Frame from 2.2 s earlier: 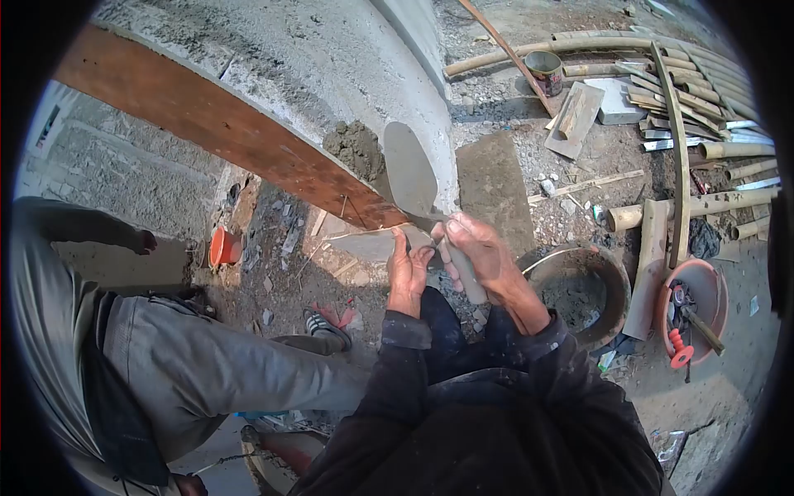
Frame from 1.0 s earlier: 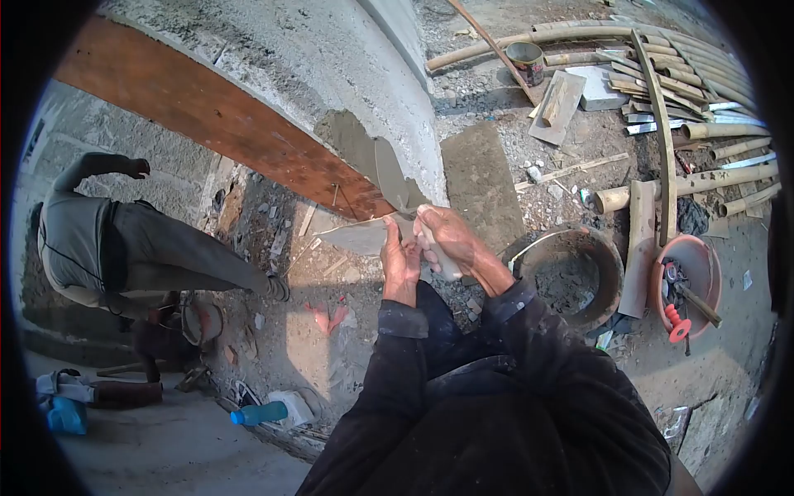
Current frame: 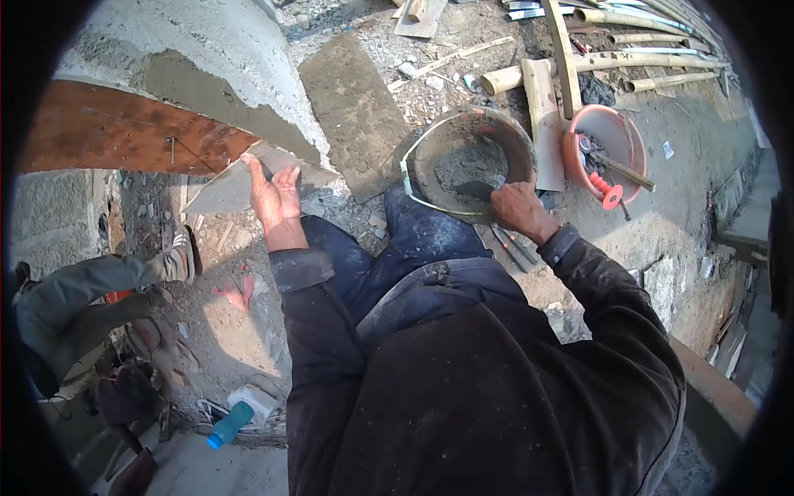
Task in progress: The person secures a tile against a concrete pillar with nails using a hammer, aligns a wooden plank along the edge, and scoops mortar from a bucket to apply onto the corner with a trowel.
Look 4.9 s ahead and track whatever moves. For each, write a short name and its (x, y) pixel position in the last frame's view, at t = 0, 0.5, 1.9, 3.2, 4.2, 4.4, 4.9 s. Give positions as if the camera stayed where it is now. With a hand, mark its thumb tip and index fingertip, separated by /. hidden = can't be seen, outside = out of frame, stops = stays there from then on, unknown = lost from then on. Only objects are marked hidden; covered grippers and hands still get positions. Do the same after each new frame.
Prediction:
steel trowel with wooden handle: (481, 193) (450, 134) (153, 113) (262, 135) (309, 162) (254, 153) (127, 102)
right hand: (499, 204)/(503, 202) (472, 179)/(464, 174) (198, 114)/(210, 154) (275, 122)/(279, 151) (323, 161)/(323, 183) (270, 143)/(270, 178) (211, 96)/(197, 141)

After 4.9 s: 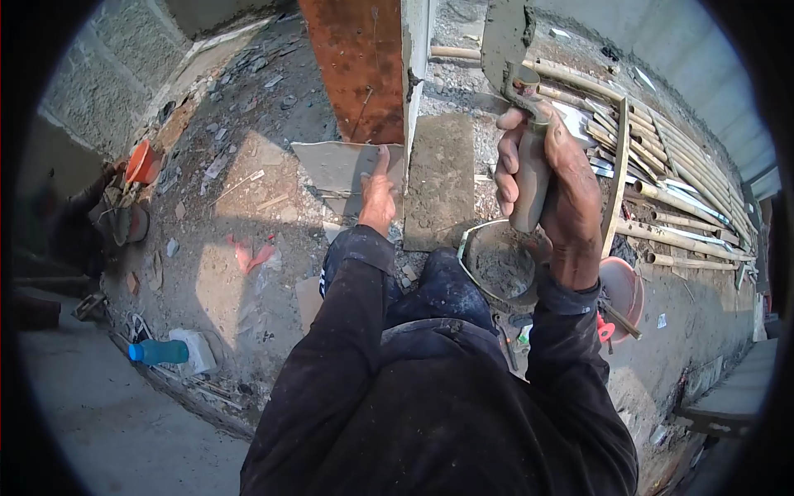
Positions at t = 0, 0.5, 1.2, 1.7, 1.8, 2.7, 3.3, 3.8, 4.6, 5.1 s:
steel trowel with wooden handle: (511, 77) (505, 273) (472, 216) (593, 110) (623, 28) hidden (675, 483) (727, 263) (683, 327) (716, 436)
mortar bucket with pale handle: (502, 264) (502, 264) (521, 262) (529, 224) (546, 190) (595, 466) (619, 444) (657, 411) (678, 364) (672, 339)
left hand: (381, 149)/(375, 168) (399, 264)/(403, 261) (352, 309)/(338, 292) (393, 327)/(359, 292) (407, 358)/(364, 302) unknown
right hand: (561, 123)/(506, 118) (496, 309)/(508, 302) (476, 244)/(477, 245) (583, 156)/(589, 180) (641, 69)/(651, 113) unknown

